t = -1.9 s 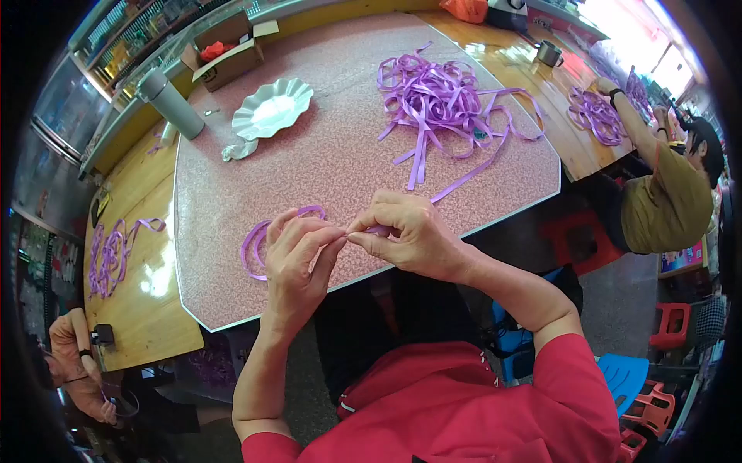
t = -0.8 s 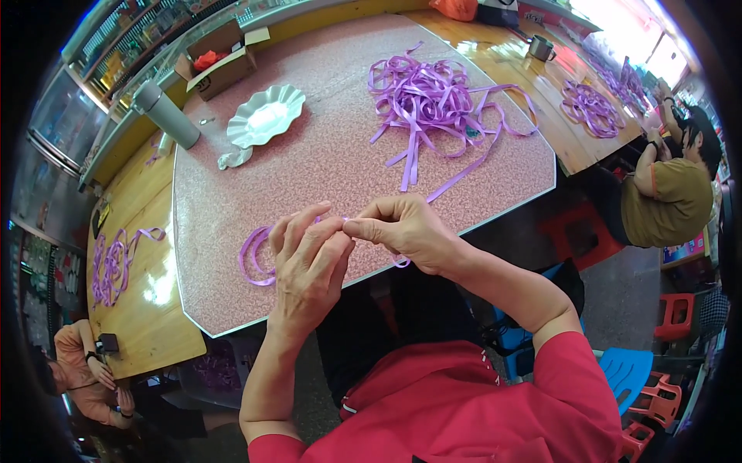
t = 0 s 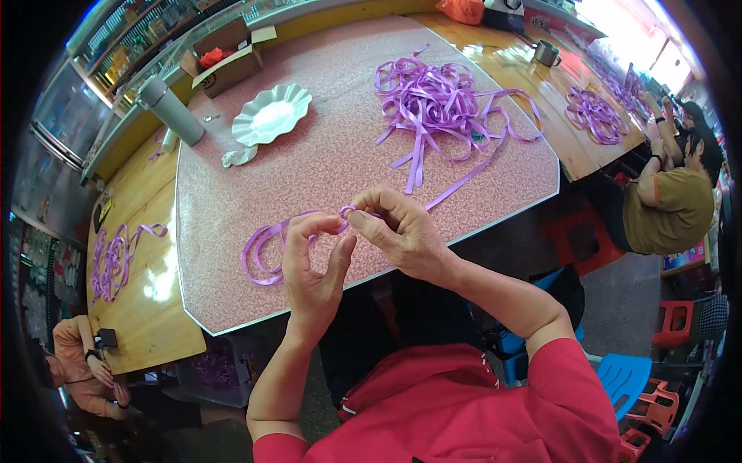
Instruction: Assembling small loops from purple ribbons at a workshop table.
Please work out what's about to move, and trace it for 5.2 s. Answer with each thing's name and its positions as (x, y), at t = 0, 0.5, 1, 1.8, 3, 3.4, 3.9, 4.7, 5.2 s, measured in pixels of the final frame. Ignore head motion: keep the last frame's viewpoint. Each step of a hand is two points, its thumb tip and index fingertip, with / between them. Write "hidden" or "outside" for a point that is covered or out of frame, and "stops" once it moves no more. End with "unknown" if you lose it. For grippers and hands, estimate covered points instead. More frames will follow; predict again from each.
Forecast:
purple satin ribbon: (431, 205) (428, 207) (436, 200) (431, 204) (434, 202) (435, 201) (441, 195) (448, 188) (447, 189)
left hand: (347, 236)/(335, 224) (333, 232)/(340, 233) (344, 235)/(342, 221) (345, 230)/(342, 222) (345, 234)/(338, 222) (349, 234)/(337, 231) (343, 235)/(341, 227) (364, 242)/(357, 227) (362, 240)/(357, 229)
right hand: (353, 220)/(350, 214) (356, 227)/(348, 227) (355, 234)/(356, 226) (350, 237)/(348, 232) (352, 228)/(350, 231) (356, 222)/(351, 232) (361, 233)/(355, 225) (373, 234)/(373, 232) (372, 232)/(374, 230)

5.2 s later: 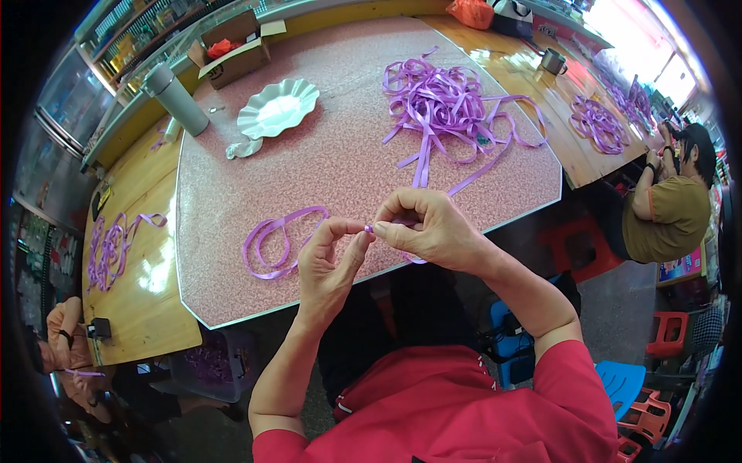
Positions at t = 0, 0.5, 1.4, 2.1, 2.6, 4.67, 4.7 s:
purple satin ribbon: (453, 190) (403, 225) (411, 223) (365, 236) (361, 243) (386, 228) (385, 228)
left hand: (366, 237)/(362, 227) (366, 240)/(362, 231) (368, 241)/(363, 230) (354, 242)/(349, 235) (348, 252)/(345, 264) (226, 231)/(228, 232) (223, 231)/(226, 235)
right hand: (378, 229)/(379, 228) (378, 235)/(375, 229) (386, 232)/(382, 227) (382, 236)/(390, 235) (376, 233)/(383, 231) (447, 226)/(447, 226) (446, 227)/(447, 226)

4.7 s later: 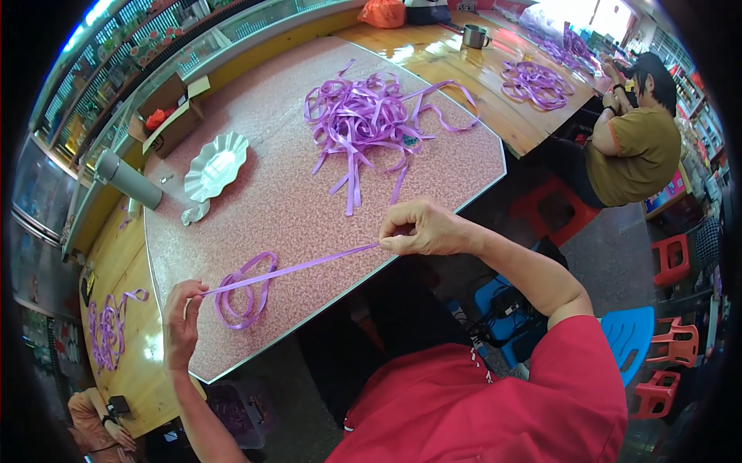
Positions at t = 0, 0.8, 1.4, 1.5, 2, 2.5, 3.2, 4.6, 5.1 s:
purple satin ribbon: (330, 257) (306, 233) (282, 243) (283, 243) (281, 243) (331, 201) (324, 253) (327, 262) (311, 261)
left hand: (193, 294)/(198, 297) (148, 285)/(144, 281) (372, 261)/(377, 218) (355, 245)/(377, 211) (336, 249)/(367, 218) (186, 255)/(197, 231) (310, 264)/(323, 265) (308, 281)/(304, 270) (311, 280)/(306, 273)
right hand: (388, 240)/(391, 238) (432, 187)/(435, 192) (384, 266)/(379, 253) (380, 264)/(376, 250) (365, 269)/(360, 253) (510, 146)/(498, 139) (331, 255)/(318, 246) (326, 276)/(313, 262) (327, 271)/(315, 261)

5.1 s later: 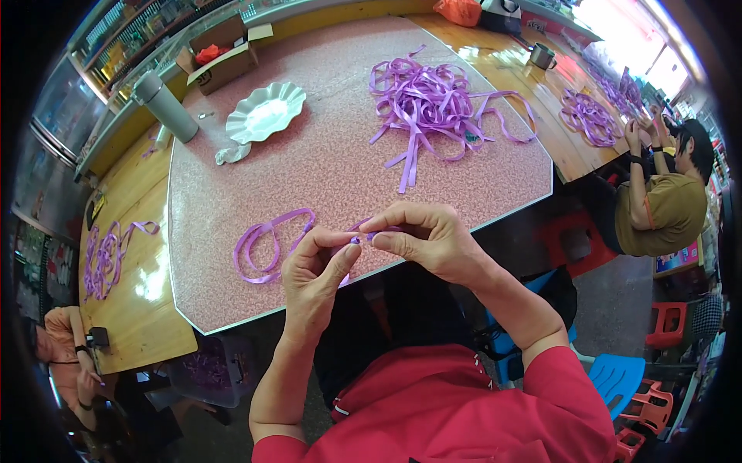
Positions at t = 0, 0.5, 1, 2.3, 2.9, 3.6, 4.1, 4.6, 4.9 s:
purple satin ribbon: (362, 227) (362, 222) (366, 222) (380, 215) (364, 219) (346, 220) (356, 216) (366, 215) (378, 213)
left hand: (357, 247)/(353, 238) (364, 259)/(362, 246) (364, 258)/(363, 249) (369, 258)/(362, 254) (368, 258)/(361, 251) (358, 249)/(355, 243) (351, 245)/(361, 246) (351, 256)/(360, 260) (354, 259)/(357, 262)
right hand: (377, 241)/(364, 228) (380, 244)/(371, 239) (379, 254)/(377, 243) (382, 257)/(378, 249) (382, 252)/(376, 246) (368, 243)/(365, 236) (372, 250)/(371, 240) (369, 260)/(370, 246) (372, 265)/(374, 253)

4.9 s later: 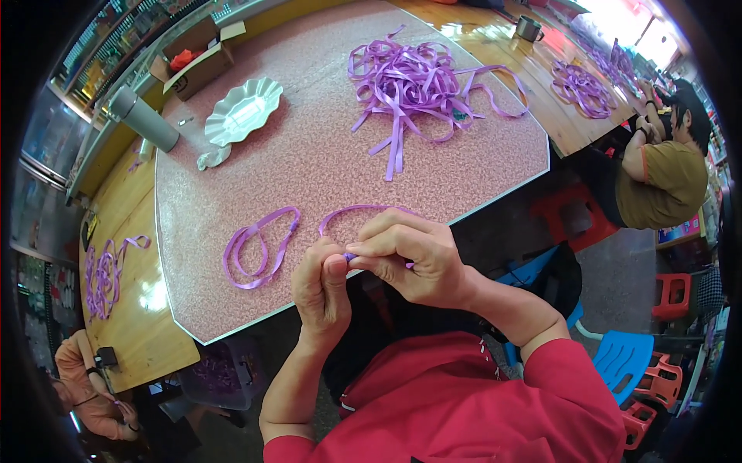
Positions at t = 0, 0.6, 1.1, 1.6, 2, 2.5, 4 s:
purple satin ribbon: (362, 207) (367, 206) (380, 204) (382, 205) (383, 204) (382, 204) (376, 202)
left hand: (340, 258)/(345, 260) (331, 259)/(350, 261) (331, 276)/(339, 275) (329, 252)/(343, 263) (328, 260)/(341, 269) (327, 254)/(346, 259) (327, 256)/(350, 251)
right hand: (359, 264)/(360, 251) (355, 268)/(353, 252) (357, 287)/(356, 272) (355, 274)/(351, 258) (363, 272)/(356, 261) (365, 270)/(361, 260) (358, 270)/(355, 253)

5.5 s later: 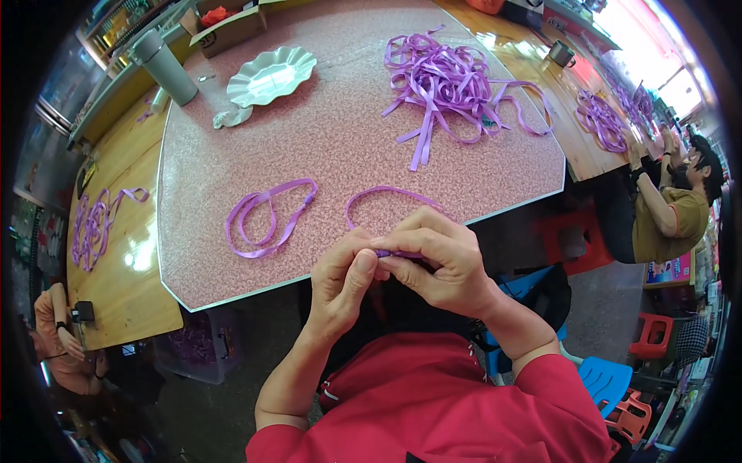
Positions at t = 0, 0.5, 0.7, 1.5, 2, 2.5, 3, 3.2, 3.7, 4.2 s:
purple satin ribbon: (388, 189) (405, 190) (401, 189) (395, 189) (396, 190) (396, 189) (397, 190) (394, 191) (402, 191) (401, 192)
left hand: (364, 250)/(386, 252) (372, 256)/(380, 252) (371, 258)/(375, 250) (380, 257)/(383, 249) (378, 254)/(382, 246) (380, 256)/(382, 249) (387, 260)/(384, 252) (385, 264)/(381, 252) (391, 275)/(386, 265) (394, 275)/(389, 264)
right hand: (384, 263)/(384, 243) (390, 257)/(386, 239) (390, 262)/(379, 239) (398, 252)/(393, 236) (399, 256)/(399, 242) (399, 257)/(397, 244) (403, 257)/(394, 249) (403, 257)/(395, 245) (406, 274)/(405, 257) (409, 279)/(410, 268)

